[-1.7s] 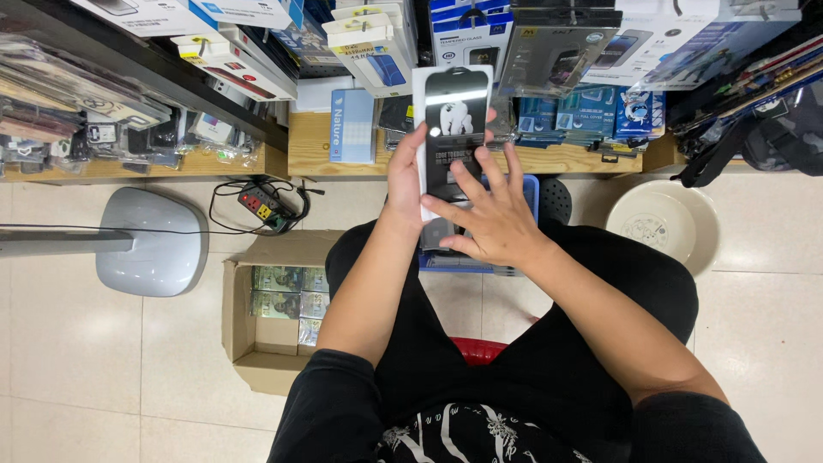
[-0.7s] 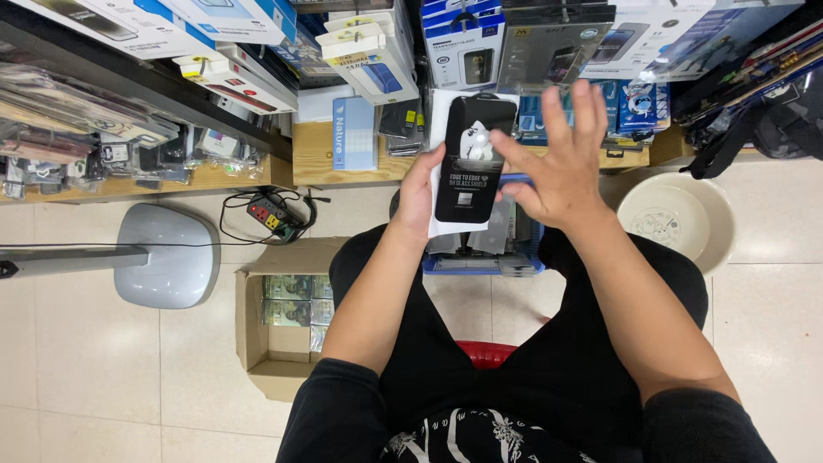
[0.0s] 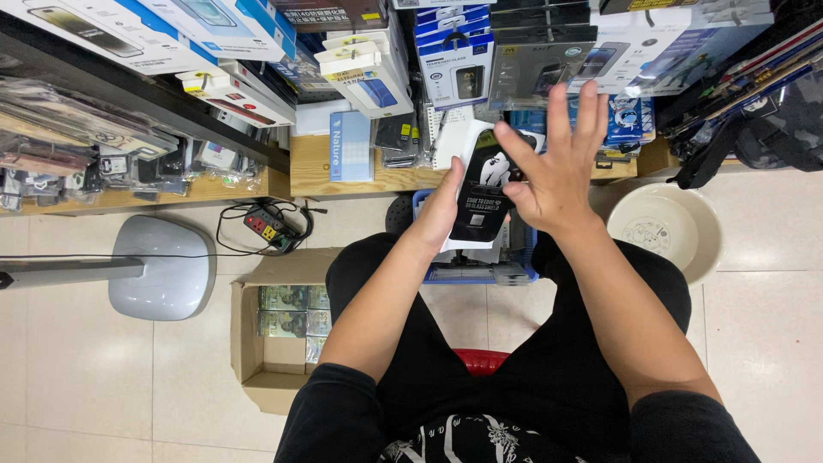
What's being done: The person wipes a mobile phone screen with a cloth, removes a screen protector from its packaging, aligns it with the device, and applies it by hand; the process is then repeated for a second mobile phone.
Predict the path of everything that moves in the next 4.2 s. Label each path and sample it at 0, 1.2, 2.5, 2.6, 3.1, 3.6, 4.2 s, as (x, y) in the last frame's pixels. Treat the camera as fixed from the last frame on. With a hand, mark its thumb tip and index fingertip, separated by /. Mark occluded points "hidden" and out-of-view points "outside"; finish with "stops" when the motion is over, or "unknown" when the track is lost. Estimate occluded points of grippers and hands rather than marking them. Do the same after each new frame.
black glass screen protector: (486, 185) (474, 176) (409, 141) (410, 142) (428, 151) (418, 148) (449, 153)
white paper sleeve: (463, 174) (443, 160) (405, 145) (406, 146) (416, 153) (413, 152) (428, 153)
left hand: (455, 158)/(493, 156) (446, 150)/(499, 155) (372, 123)/(417, 101) (372, 125)/(415, 103) (393, 130)/(442, 121) (376, 126)/(430, 112) (430, 134)/(441, 116)
right hand: (506, 195)/(499, 125) (519, 177)/(514, 114) (462, 232)/(445, 187) (459, 236)/(441, 192) (443, 244)/(426, 205) (470, 236)/(449, 197) (463, 248)/(439, 207)

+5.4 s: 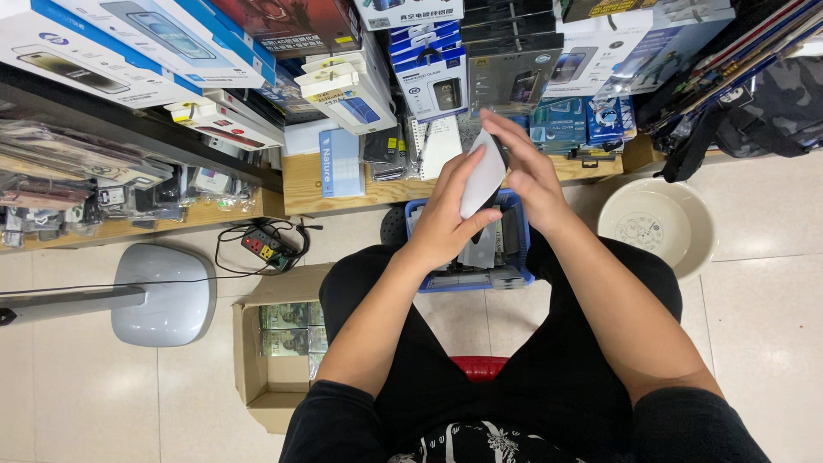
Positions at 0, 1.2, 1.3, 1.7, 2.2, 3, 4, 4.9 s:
black glass screen protector: (500, 165) (516, 173) (508, 175) (510, 167) (530, 156) (541, 154) (525, 162) (526, 162)
white paper sleeve: (482, 176) (419, 162) (436, 183) (518, 255) (543, 272) (544, 275) (538, 263) (532, 259)
left hand: (501, 210)/(481, 142) (428, 169)/(412, 150) (444, 179)/(437, 158) (502, 225)/(509, 229) (526, 252)/(531, 251) (528, 271)/(522, 256) (525, 254)/(519, 246) (518, 257)/(513, 246)
right hand: (510, 177)/(485, 122) (571, 123)/(485, 142) (561, 126)/(479, 143) (560, 125)/(506, 138) (595, 110)/(495, 129) (597, 101)/(529, 96) (585, 122)/(508, 105) (587, 112)/(506, 98)

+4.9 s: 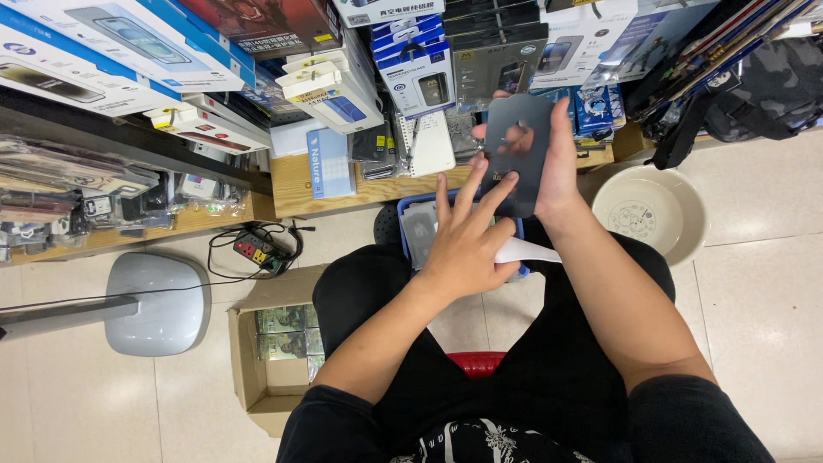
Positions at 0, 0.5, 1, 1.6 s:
white paper sleeve: (525, 252) (403, 164) (404, 163) (421, 168)
left hand: (511, 250)/(505, 239) (406, 166)/(398, 149) (402, 160)/(397, 145) (420, 163)/(418, 148)
right hand: (574, 101)/(491, 89) (586, 99)/(511, 94) (569, 104)/(498, 101) (570, 104)/(497, 102)

